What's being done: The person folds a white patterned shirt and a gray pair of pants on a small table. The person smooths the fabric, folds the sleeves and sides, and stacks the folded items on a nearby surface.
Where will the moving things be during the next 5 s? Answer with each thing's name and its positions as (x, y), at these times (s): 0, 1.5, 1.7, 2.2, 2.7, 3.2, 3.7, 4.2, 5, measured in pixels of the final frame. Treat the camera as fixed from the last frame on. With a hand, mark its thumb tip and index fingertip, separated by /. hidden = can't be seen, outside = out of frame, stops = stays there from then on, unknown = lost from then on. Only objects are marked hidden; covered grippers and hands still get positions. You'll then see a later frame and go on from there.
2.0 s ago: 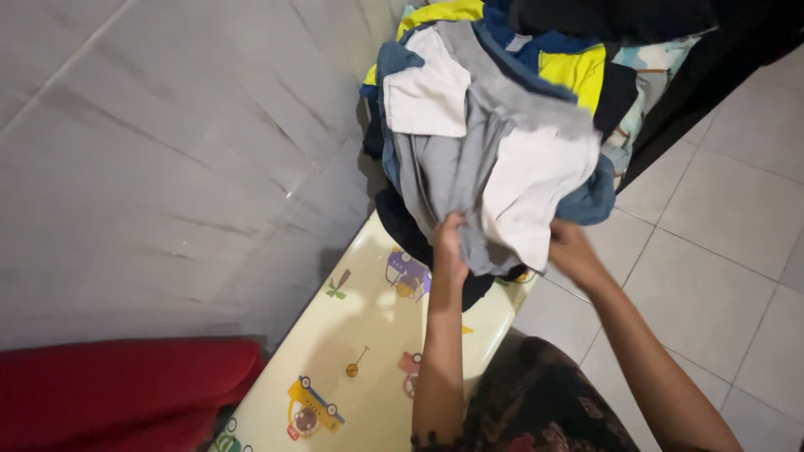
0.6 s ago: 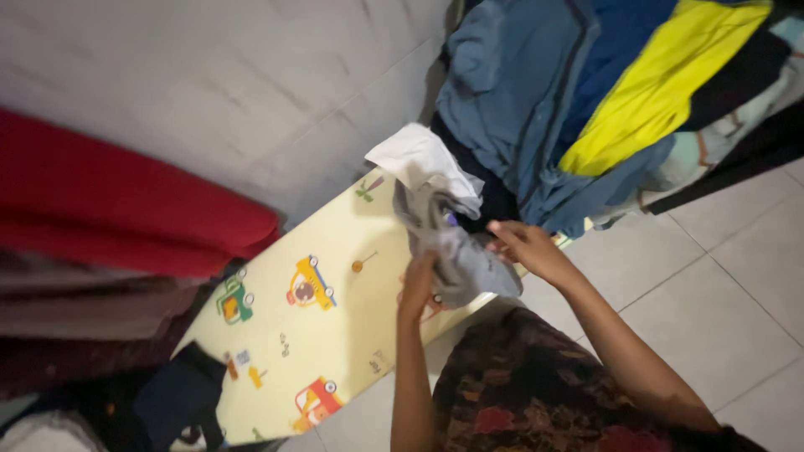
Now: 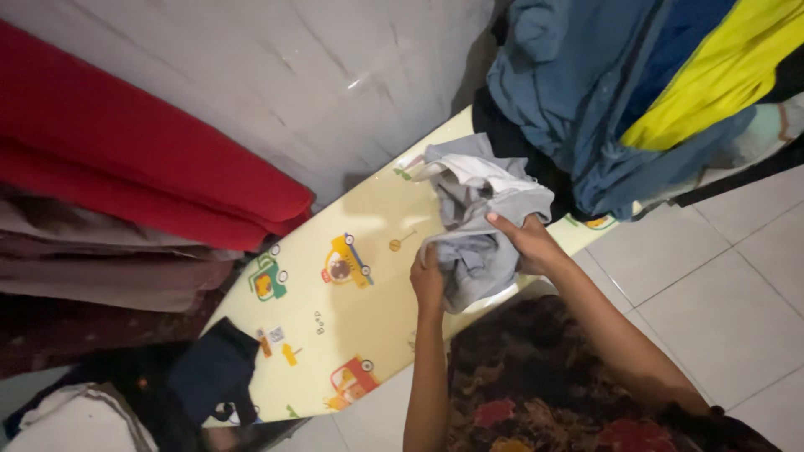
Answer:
gray shorts with white pocket linings: (481, 226) (456, 243) (445, 236) (461, 243) (462, 244) (453, 259) (436, 234) (472, 227) (448, 251)
left hand: (429, 248)/(429, 246) (410, 227)/(406, 192) (411, 223)/(401, 188) (396, 227)/(405, 207) (389, 228)/(392, 215) (402, 225)/(427, 213) (359, 200)/(329, 190) (459, 244)/(458, 240) (399, 172)/(410, 172)
right hand: (492, 221)/(495, 217) (485, 220)/(481, 215) (473, 237)/(467, 223) (507, 213)/(501, 206) (523, 203)/(513, 197) (499, 217)/(489, 193) (492, 180)/(470, 188) (503, 174)/(477, 187) (482, 228)/(468, 215)

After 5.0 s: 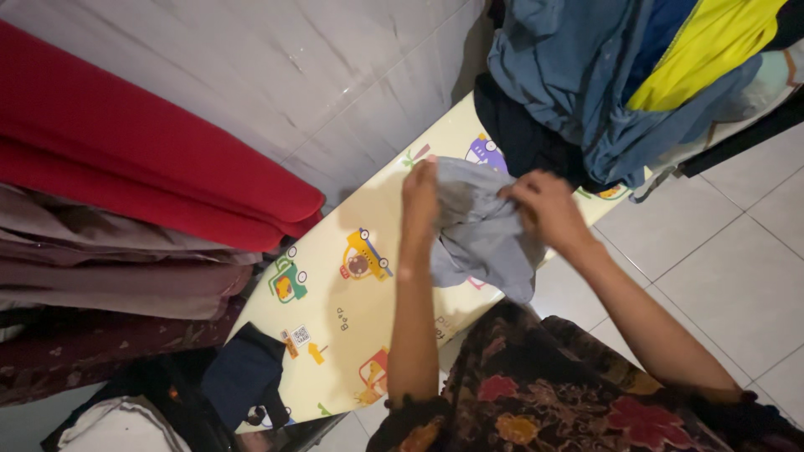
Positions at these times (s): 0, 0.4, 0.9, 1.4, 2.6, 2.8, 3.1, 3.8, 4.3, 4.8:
gray shorts with white pocket linings: (484, 230) (493, 223) (518, 201) (483, 200) (484, 209) (474, 216) (470, 217) (471, 224) (498, 212) (474, 197)
left hand: (430, 155)/(438, 155) (480, 168)/(483, 153) (434, 253)/(403, 240) (432, 215)/(430, 186) (398, 204)/(413, 192) (402, 206)/(415, 194) (376, 220)/(392, 203) (367, 220)/(369, 221) (468, 220)/(460, 222) (402, 204)/(415, 191)
right hand: (514, 204)/(500, 193) (500, 194)/(505, 189) (643, 63)/(622, 69) (481, 198)/(476, 173) (541, 147)/(538, 144) (501, 192)/(492, 157) (495, 264)/(489, 270) (479, 154)/(488, 170) (502, 133)/(500, 140) (493, 162)/(500, 143)

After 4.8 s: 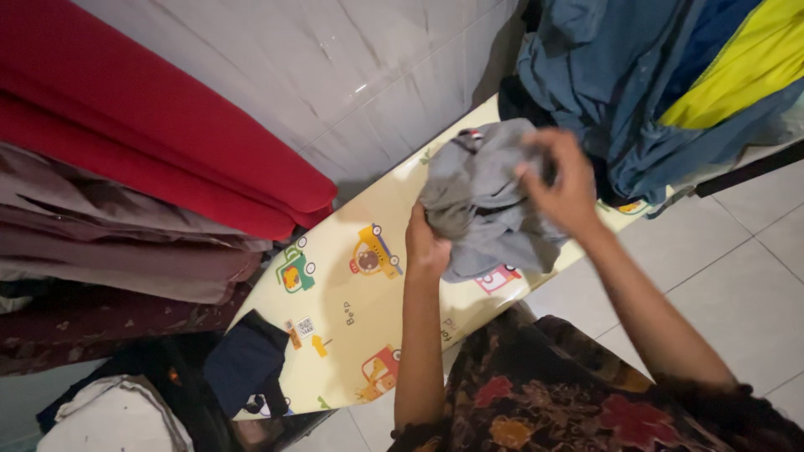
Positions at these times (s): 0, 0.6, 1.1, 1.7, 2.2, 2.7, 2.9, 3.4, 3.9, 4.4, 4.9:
gray shorts with white pocket linings: (494, 201) (497, 222) (498, 232) (496, 233) (510, 225) (512, 223) (507, 219) (462, 198) (485, 206) (478, 216) (448, 83)
left hand: (419, 202)/(433, 190) (440, 221)/(429, 214) (427, 221)/(447, 213) (429, 213)/(439, 210) (451, 250)/(452, 251) (459, 269)/(437, 259) (447, 262)/(445, 264) (405, 264)/(403, 280) (415, 243)/(398, 232) (376, 228)/(370, 211) (308, 82)/(295, 58)
right hand: (519, 167)/(527, 149) (529, 160)/(522, 165) (522, 165)/(519, 164) (517, 174)/(516, 189) (573, 160)/(573, 132) (505, 245)/(502, 236) (506, 205)/(505, 198) (565, 175)/(570, 173) (479, 246)/(498, 212) (566, 197)/(561, 181) (572, 29)/outside

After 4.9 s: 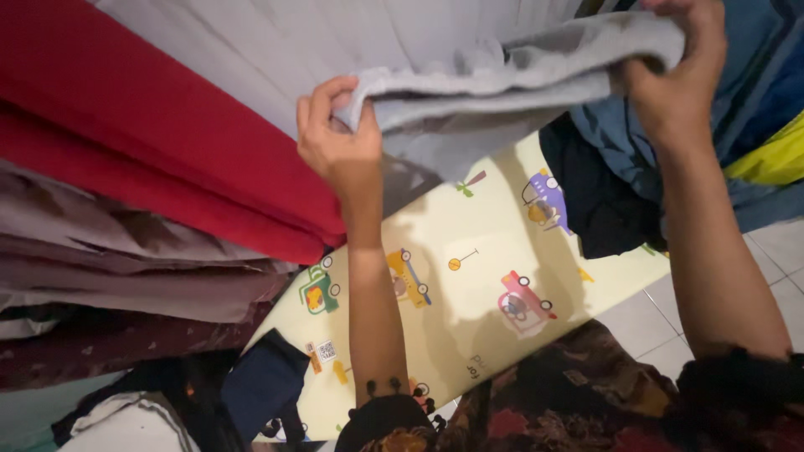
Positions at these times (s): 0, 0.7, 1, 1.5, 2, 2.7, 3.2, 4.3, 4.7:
gray shorts with white pocket linings: (496, 107) (481, 205) (464, 121) (482, 224) (462, 164) (459, 220) (447, 231) (440, 256) (442, 236)
left hand: (357, 105)/(347, 83) (408, 278)/(392, 264) (370, 161)/(353, 137) (413, 308)/(400, 299) (369, 200)/(355, 181) (471, 304)/(483, 303) (429, 324)/(432, 323) (420, 368)/(423, 366) (297, 357)/(307, 329)
right hand: (624, 54)/(652, 10) (568, 244)/(569, 216) (586, 71)/(577, 52) (563, 290)/(560, 262) (566, 124)/(574, 113) (493, 307)/(497, 291) (475, 294)/(470, 289) (513, 188)/(525, 192) (585, 110)/(579, 111)

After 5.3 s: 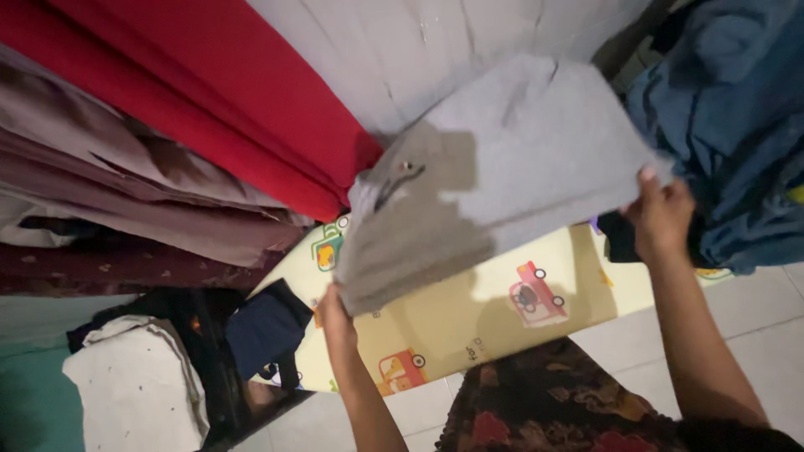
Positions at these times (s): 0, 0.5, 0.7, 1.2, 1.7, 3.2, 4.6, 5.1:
gray shorts with white pocket linings: (490, 182) (481, 246) (484, 243) (484, 239) (485, 232) (521, 235) (519, 225) (515, 251)
left hand: (332, 285)/(343, 278) (359, 285)/(357, 281) (369, 234)/(366, 236) (363, 213)/(353, 224) (348, 211)/(341, 211) (453, 283)/(442, 258) (427, 304)/(430, 273) (425, 327)/(421, 317)
right hand: (647, 174)/(651, 188) (604, 196)/(608, 194) (572, 172)/(589, 175) (592, 153)/(589, 152) (589, 141)/(601, 120) (489, 198)/(485, 183) (640, 270)/(615, 261) (612, 302)/(603, 296)

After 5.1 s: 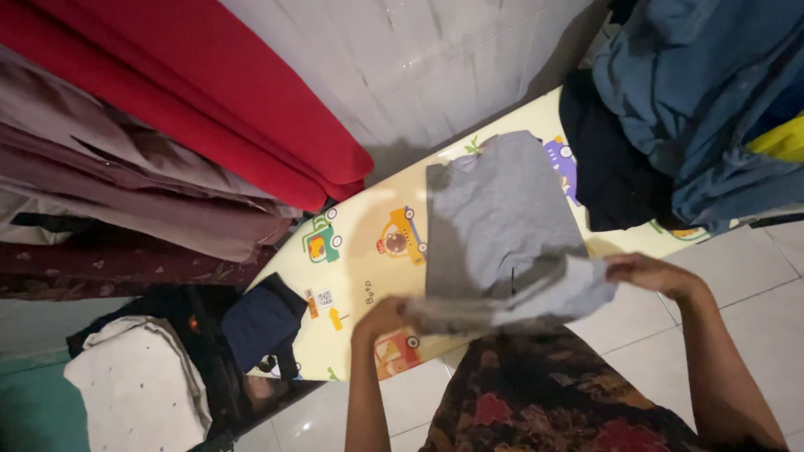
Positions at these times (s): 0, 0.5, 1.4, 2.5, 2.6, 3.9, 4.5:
gray shorts with white pocket linings: (505, 239) (499, 212) (499, 255) (468, 249) (460, 252) (418, 356) outside
left hand: (421, 321)/(417, 312) (429, 207)/(406, 200) (409, 234)/(408, 243) (388, 263)/(374, 254) (375, 253)/(356, 243) (381, 390)/(394, 382) outside/(235, 440)
right hand: (605, 280)/(596, 275) (572, 187)/(586, 178) (561, 196)/(572, 197) (531, 279)/(544, 275) (524, 304)/(531, 302) (469, 372)/(459, 367) (302, 440)/(301, 428)

